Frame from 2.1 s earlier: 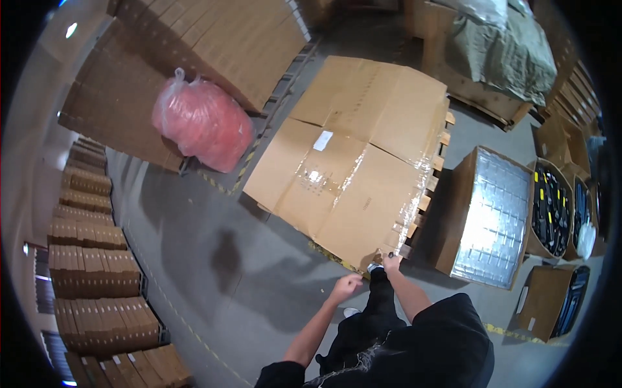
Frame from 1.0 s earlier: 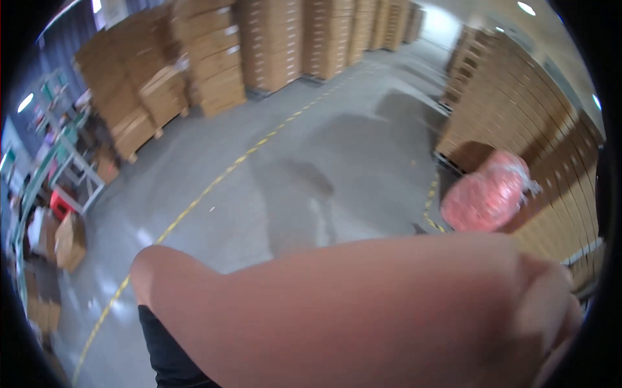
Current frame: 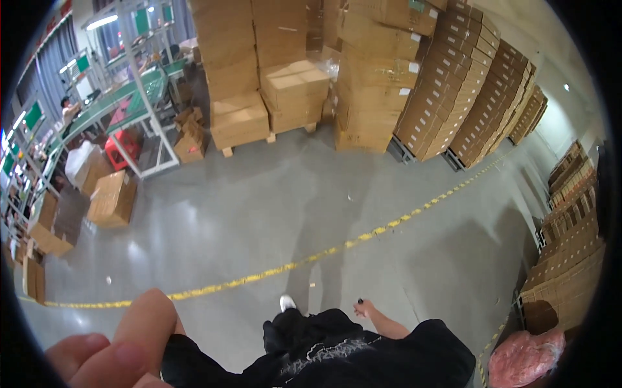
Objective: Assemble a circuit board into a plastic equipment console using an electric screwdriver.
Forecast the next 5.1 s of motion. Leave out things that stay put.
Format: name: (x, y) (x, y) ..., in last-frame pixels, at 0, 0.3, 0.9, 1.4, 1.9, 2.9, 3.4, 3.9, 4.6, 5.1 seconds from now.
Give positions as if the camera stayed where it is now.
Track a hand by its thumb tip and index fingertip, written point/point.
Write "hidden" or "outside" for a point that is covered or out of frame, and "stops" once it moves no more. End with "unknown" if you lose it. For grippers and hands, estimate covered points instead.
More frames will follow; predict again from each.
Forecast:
small black cutter: (361, 302) (357, 291) (340, 172) (324, 111) (334, 86) (330, 75) (289, 69) (238, 67) (96, 132) (98, 172)
large taped cardboard box: (294, 84) (294, 84) (294, 84) (294, 84) (297, 83) (307, 97) (302, 101) (242, 109) (119, 164) (95, 187)
left hand: outside (224, 102)/(221, 98) (266, 219)/(266, 225) (274, 115)/(268, 117) (270, 108)/(264, 111) (290, 131)/(295, 131) (289, 129)/(291, 133) (240, 139)/(242, 141) (153, 193)/(158, 195) (113, 211)/(118, 211)
right hand: (354, 306)/(356, 310) (352, 294)/(353, 296) (335, 172)/(334, 175) (327, 113)/(329, 116) (331, 86)/(336, 85) (326, 76)/(328, 77) (319, 72)/(322, 74) (236, 68)/(236, 69) (95, 133)/(94, 134) (97, 172)/(99, 167)

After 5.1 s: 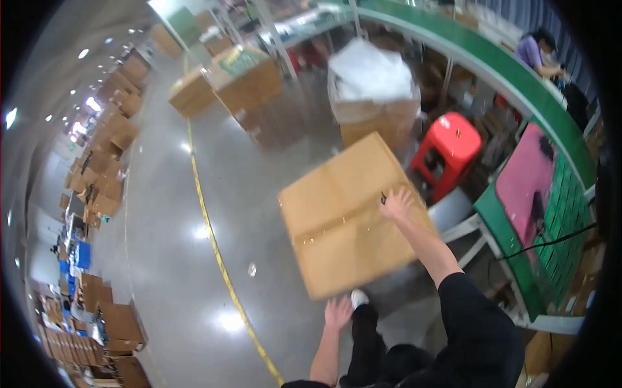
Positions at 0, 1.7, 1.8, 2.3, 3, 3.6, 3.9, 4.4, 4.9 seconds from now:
small black cutter: (384, 200) outside outside outside (531, 369) hidden hidden hidden hidden
large taped cardboard box: (352, 218) (473, 300) stops
large taped cardboard box: (519, 365) (519, 365) (519, 365) (519, 360) (501, 376) (505, 382) outside outside outside
left hand: (332, 302)/(339, 298) (462, 360)/(459, 359) (467, 359)/(464, 358) (487, 351)/(485, 342) (449, 384)/(447, 387) outside outside outside outside
right hand: (383, 202)/(396, 189) outside outside outside (532, 366)/(532, 366) unknown

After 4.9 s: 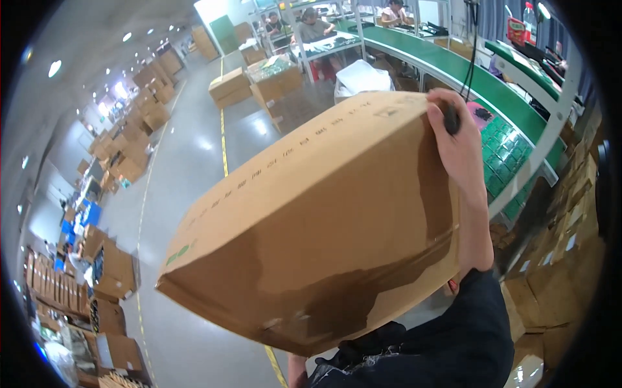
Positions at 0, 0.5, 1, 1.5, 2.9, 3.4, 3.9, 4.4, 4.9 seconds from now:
small black cutter: (451, 118) (348, 142) (347, 132) (382, 107) (273, 133) (280, 138) (290, 134) (247, 149) (386, 95)
large taped cardboard box: (321, 223) (338, 129) (332, 120) (332, 120) (332, 120) (319, 102) (348, 149) (337, 144) (355, 159)
left hand: (292, 293)/(302, 291) (290, 203)/(299, 208) (254, 160)/(258, 165) (269, 112)/(271, 115) (312, 139)/(322, 145) (299, 97)/(307, 103) (367, 131)/(368, 137) (361, 118)/(360, 128) (331, 152)/(330, 161)
right hand: (428, 105)/(431, 98) (338, 144)/(345, 141) (345, 140)/(355, 139) (382, 111)/(388, 115) (274, 135)/(273, 141) (280, 139)/(279, 143) (292, 134)/(290, 137) (260, 150)/(258, 154) (369, 101)/(374, 104)

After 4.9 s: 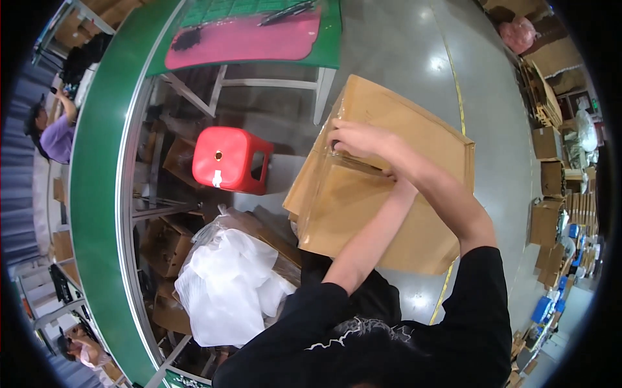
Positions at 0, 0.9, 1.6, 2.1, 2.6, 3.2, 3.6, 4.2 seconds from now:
small black cutter: (335, 145) (454, 90) (408, 236) (408, 241) stops
large taped cardboard box: (387, 177) (422, 187) stops
left hand: (435, 175)/(438, 169) (450, 240)/(460, 233) (321, 280)/(339, 282) (319, 282)/(318, 277) (273, 258)/(282, 258) (255, 258)/(257, 263) (288, 226)/(292, 229) (297, 163)/(293, 168)
right hand: (379, 155)/(373, 149) (453, 108)/(457, 92) (390, 247)/(400, 237) (324, 286)/(328, 273) (302, 265)/(306, 261) (289, 280)/(283, 275) (294, 244)/(292, 239) (298, 184)/(300, 183)

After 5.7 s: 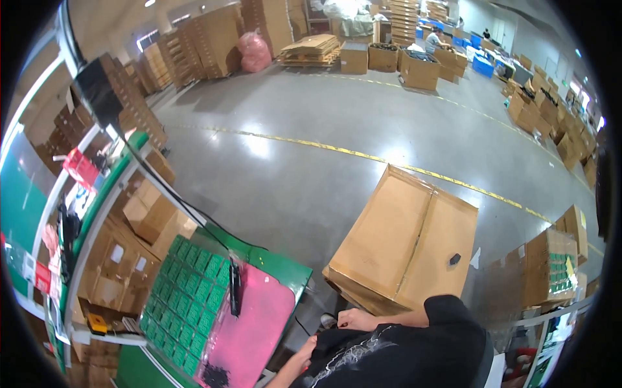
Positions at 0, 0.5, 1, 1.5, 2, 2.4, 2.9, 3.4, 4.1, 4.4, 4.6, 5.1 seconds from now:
small black cutter: (455, 259) (455, 259) (455, 259) (455, 259) (455, 259) (448, 264) (413, 260) (507, 285) (443, 237) (431, 299) (399, 335) (457, 310)
large taped cardboard box: (408, 242) (408, 242) (408, 242) (408, 242) (408, 242) (414, 247) (416, 248) (414, 248) (395, 246) (390, 248) (389, 269) (398, 258)
left hand: (328, 343)/(333, 340) (335, 337)/(338, 333) (308, 348)/(312, 348) (307, 345)/(313, 340) (319, 322)/(316, 324) (393, 281)/(400, 278) (378, 255)/(375, 252) (335, 255)/(322, 245) (279, 288)/(283, 283) (281, 289)/(281, 275) (336, 332)/(342, 312) (352, 276)/(350, 281)
right hand: (342, 329)/(342, 327) (333, 330)/(335, 334) (352, 327)/(357, 326) (376, 321)/(376, 326) (411, 324)/(406, 325) (445, 272)/(447, 266) (406, 265)/(408, 263) (501, 287)/(504, 287) (443, 237)/(447, 237) (435, 296)/(438, 298) (400, 341)/(403, 346) (457, 311)/(461, 317)

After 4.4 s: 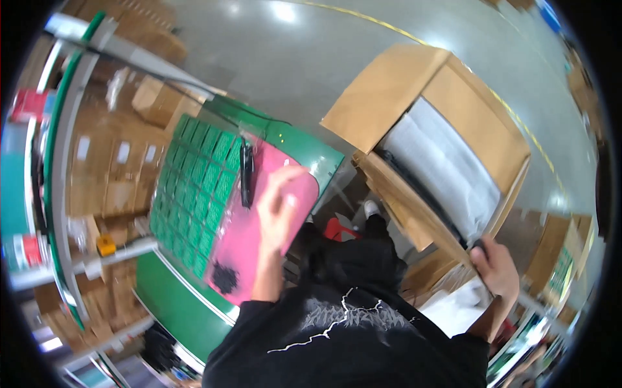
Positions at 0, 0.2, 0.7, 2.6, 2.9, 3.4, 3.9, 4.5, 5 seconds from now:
small black cutter: (478, 247) (427, 268) (480, 248) (397, 143) (383, 138) (305, 278) (220, 308) stops
large taped cardboard box: (442, 155) (432, 177) (438, 162) (407, 174) stops
black plastic console shell: (418, 190) (418, 190) (418, 190) hidden hidden hidden hidden (398, 199) (425, 221)
red plastic stool: (336, 229) (336, 229) (336, 229) (330, 286) hidden hidden hidden (279, 282) (279, 282)
left hand: (303, 197)/(304, 176) (365, 259)/(376, 232) (387, 172)/(383, 176) (316, 288)/(313, 288) (323, 277)/(322, 276) (315, 276)/(307, 268) (225, 307)/(224, 306) (229, 306)/(219, 315) (324, 282)/(308, 270)
right hand: (481, 244)/(482, 245) (426, 274)/(426, 279) (480, 249)/(480, 256) (386, 139)/(388, 136) (374, 136)/(376, 136) (309, 294)/(288, 267) (395, 171)/(398, 147) (411, 161)/(415, 165) (466, 243)/(482, 193)

